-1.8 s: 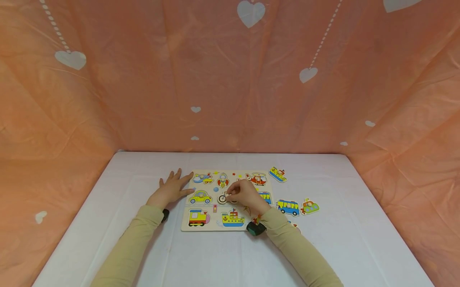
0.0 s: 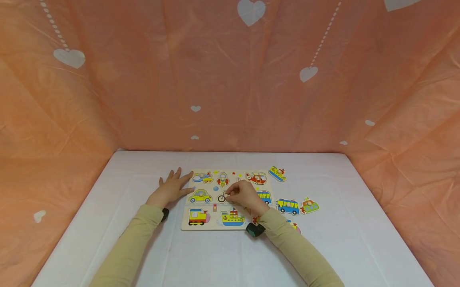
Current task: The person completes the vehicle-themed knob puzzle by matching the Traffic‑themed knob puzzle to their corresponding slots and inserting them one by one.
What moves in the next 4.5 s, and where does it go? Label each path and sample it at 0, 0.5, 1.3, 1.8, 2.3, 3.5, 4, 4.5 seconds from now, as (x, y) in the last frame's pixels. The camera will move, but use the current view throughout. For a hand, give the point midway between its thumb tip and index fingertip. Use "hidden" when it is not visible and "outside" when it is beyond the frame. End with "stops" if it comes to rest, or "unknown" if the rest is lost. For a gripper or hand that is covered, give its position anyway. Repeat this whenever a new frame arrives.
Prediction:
right hand: (223, 198) (223, 198) (237, 199) (253, 197) (268, 194) (287, 201) stops

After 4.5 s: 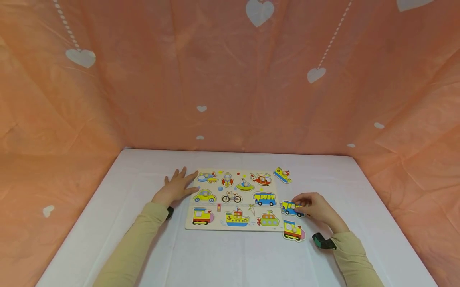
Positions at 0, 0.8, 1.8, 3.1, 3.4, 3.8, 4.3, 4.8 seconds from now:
blue bus puzzle piece: (293, 209) (292, 208) (292, 205) (266, 199) stops
right hand: (291, 206) (289, 208) (290, 204) (264, 198) stops

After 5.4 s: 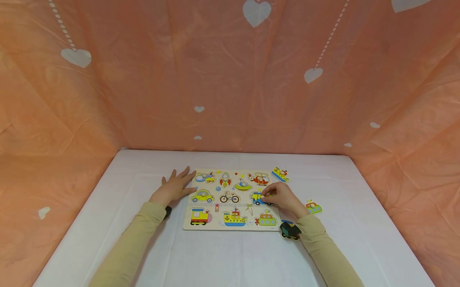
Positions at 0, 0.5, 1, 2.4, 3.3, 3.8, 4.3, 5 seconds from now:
right hand: (259, 198) (259, 199) (259, 199) (272, 195) (290, 213) (294, 221) (293, 228) (289, 232)

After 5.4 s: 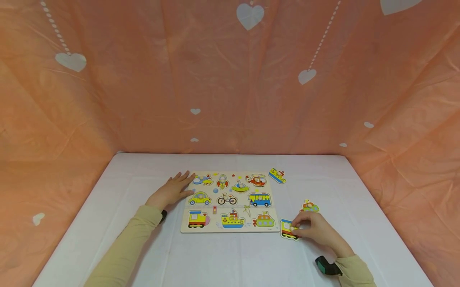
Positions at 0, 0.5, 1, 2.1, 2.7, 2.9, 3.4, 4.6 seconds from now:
yellow and red train puzzle piece: (290, 229) (292, 227) (290, 221) (273, 208) (260, 203) (255, 204) (242, 206) (210, 215)
right hand: (289, 231) (291, 229) (289, 222) (271, 208) (258, 204) (253, 204) (240, 206) (208, 215)

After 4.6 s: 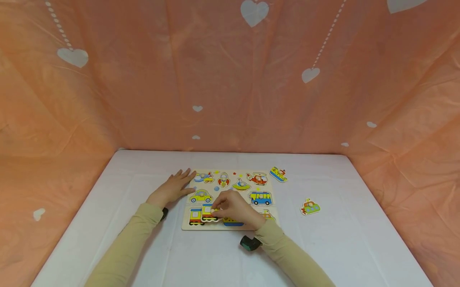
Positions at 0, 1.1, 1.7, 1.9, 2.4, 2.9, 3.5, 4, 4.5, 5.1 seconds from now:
yellow and red train puzzle piece: (211, 213) (199, 216) stops
right hand: (208, 213) (196, 216) (194, 217) (195, 217) (196, 217) (203, 214) (229, 209) (250, 203) (265, 194) (271, 187)

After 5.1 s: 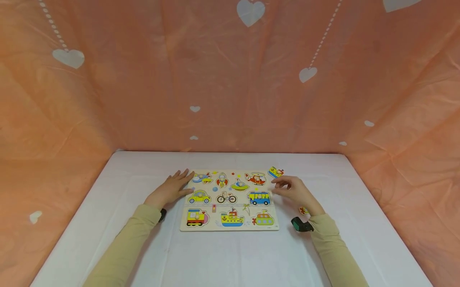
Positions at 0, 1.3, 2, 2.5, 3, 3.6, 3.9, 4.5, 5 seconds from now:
yellow and blue ship puzzle piece: (276, 173) (276, 173) (276, 174) (276, 174) (276, 173) (280, 175) (280, 176) (276, 180) (272, 187)
right hand: (270, 187) (277, 175) (277, 172) (276, 172) (276, 173) (279, 173) (278, 174) (273, 178) (270, 185)

